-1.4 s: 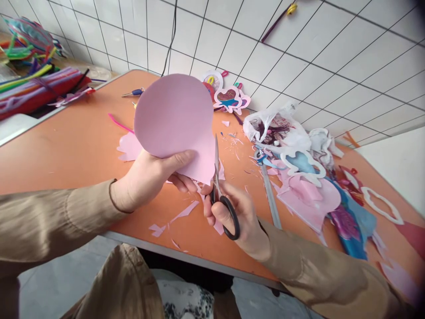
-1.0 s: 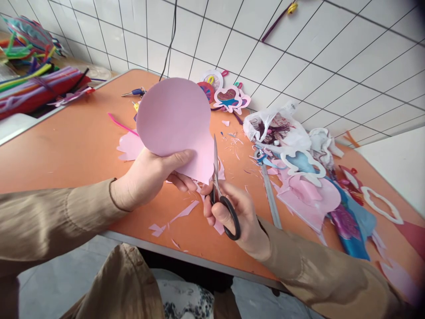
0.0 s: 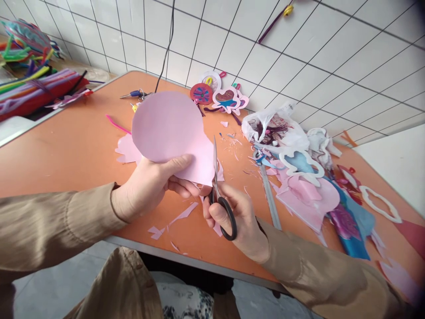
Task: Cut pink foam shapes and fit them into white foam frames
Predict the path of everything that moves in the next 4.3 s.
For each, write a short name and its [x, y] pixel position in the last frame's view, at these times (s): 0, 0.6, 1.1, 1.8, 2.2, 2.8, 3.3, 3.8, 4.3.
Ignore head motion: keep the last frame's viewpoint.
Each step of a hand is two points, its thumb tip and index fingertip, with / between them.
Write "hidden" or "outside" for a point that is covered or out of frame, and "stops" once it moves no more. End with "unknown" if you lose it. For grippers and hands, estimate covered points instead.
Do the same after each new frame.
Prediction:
pink gourd-shaped foam sheet: [173, 134] [174, 146] [174, 149] [175, 150] [175, 150] [174, 147] [177, 143] [185, 146] [194, 153]
black-handled scissors: [216, 190] [218, 191] [219, 190] [220, 188] [219, 188] [220, 188] [249, 161] [250, 152] [244, 152]
left hand: [199, 158]/[198, 170] [201, 161]/[204, 177] [202, 160]/[205, 184] [201, 158]/[207, 186] [202, 158]/[210, 190] [205, 155]/[207, 184] [203, 159]/[202, 168] [208, 166]/[206, 169] [211, 172]/[208, 185]
right hand: [206, 205]/[206, 204] [207, 206]/[204, 201] [208, 202]/[203, 202] [208, 199]/[206, 203] [207, 199]/[205, 204] [207, 202]/[208, 206] [226, 170]/[229, 165] [222, 163]/[233, 154] [214, 167]/[226, 155]

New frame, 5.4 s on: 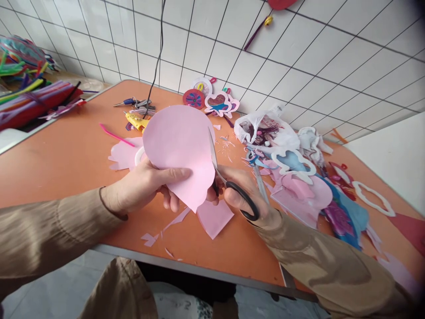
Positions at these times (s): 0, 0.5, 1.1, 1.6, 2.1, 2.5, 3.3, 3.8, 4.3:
pink gourd-shaped foam sheet: [182, 151] [183, 150] [182, 155] [181, 158] [181, 159] [182, 160] [183, 164] stops
black-handled scissors: [221, 179] [220, 178] [220, 180] [220, 181] [220, 182] [220, 181] [220, 183] [220, 183] [229, 167]
left hand: [200, 174]/[193, 180] [198, 173]/[194, 178] [201, 174]/[193, 189] [203, 175]/[195, 199] [204, 174]/[196, 200] [203, 176]/[197, 202] [203, 177]/[201, 202] [203, 178]/[201, 208] [201, 177]/[199, 206]
right hand: [223, 193]/[214, 195] [221, 192]/[215, 194] [218, 192]/[211, 194] [216, 190]/[211, 195] [212, 187]/[211, 193] [212, 188]/[210, 192] [210, 190]/[208, 193] [210, 191]/[203, 192] [222, 171]/[216, 173]

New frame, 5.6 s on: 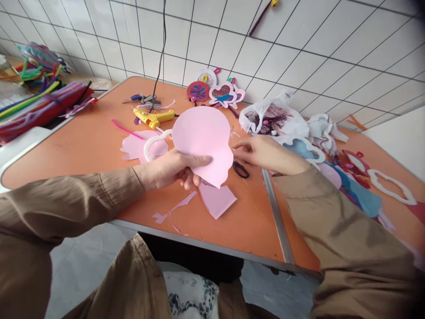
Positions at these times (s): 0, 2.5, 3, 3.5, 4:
pink gourd-shaped foam sheet: [204, 143] [211, 146] [209, 157] [207, 162] [209, 183]
left hand: [216, 159]/[205, 174] [206, 140]/[205, 149] unknown

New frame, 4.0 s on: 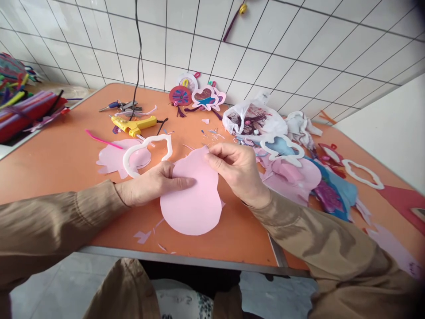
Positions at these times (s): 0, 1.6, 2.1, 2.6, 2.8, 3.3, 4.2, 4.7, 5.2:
pink gourd-shaped foam sheet: [192, 194] [181, 176] stops
black-handled scissors: hidden [225, 156] [223, 145] [214, 162] stops
left hand: [205, 184]/[195, 194] [185, 162]/[187, 168] [184, 163]/[184, 171] [185, 164]/[182, 175] [183, 165]/[181, 173] [182, 164]/[179, 173] [182, 163]/[180, 173] [184, 162]/[182, 173] [184, 162]/[184, 171]
right hand: [203, 155]/[207, 166] [230, 163]/[221, 155] [223, 160]/[207, 149] [218, 180]/[208, 174] [217, 179]/[204, 171] [213, 181]/[204, 172] [214, 181]/[206, 175] [213, 181]/[206, 174] [211, 180]/[209, 176]

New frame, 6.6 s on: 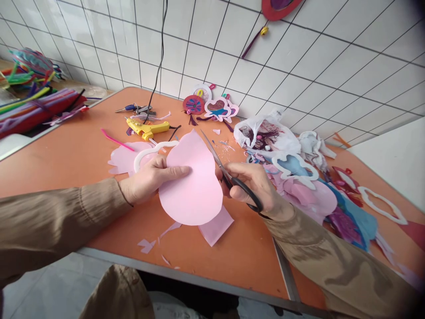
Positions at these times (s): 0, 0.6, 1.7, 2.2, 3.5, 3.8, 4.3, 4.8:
pink gourd-shaped foam sheet: [191, 181] [188, 166] hidden [179, 150] [179, 146] [189, 155] [199, 155] [195, 155]
black-handled scissors: [227, 175] [229, 160] [230, 161] [233, 169] [229, 173] [228, 185] stops
left hand: [196, 170]/[192, 178] [192, 160]/[181, 171] unknown
right hand: [224, 191]/[218, 184] [224, 168]/[227, 162] [228, 169]/[233, 162] [230, 176]/[238, 174] [231, 182]/[233, 182] [212, 160]/[210, 163] [204, 155]/[226, 163] [206, 150]/[225, 162]

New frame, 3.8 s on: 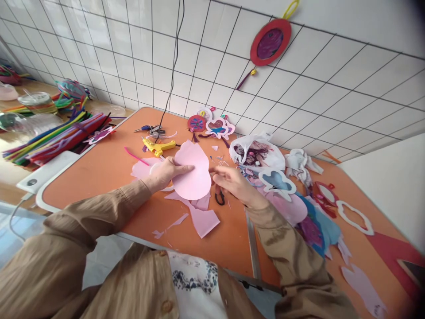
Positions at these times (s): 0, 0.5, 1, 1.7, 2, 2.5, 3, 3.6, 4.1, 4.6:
pink gourd-shaped foam sheet: [191, 172] [198, 173] [196, 172] [193, 170] [206, 162] [218, 155] [209, 166] [199, 172] stops
white scalloped foam frame: [159, 174] [159, 174] [159, 174] [159, 174] [159, 174] [169, 173] [170, 160] [185, 152] [190, 163] [192, 168]
left hand: [197, 169]/[192, 170] [202, 170]/[191, 174] [195, 169]/[188, 168] [192, 159]/[189, 165] [186, 151]/[185, 159] [167, 190]/[167, 193] [167, 178]/[171, 182] [183, 172]/[187, 176] [192, 185]/[195, 188] [194, 192]/[197, 195]
right hand: [207, 177]/[207, 178] [202, 172]/[218, 178] [204, 169]/[218, 177] [204, 168]/[213, 178] [212, 164]/[217, 170] [221, 159]/[223, 161] [213, 167]/[216, 172] [204, 172]/[214, 179] [205, 171]/[212, 179] [207, 168]/[212, 180]

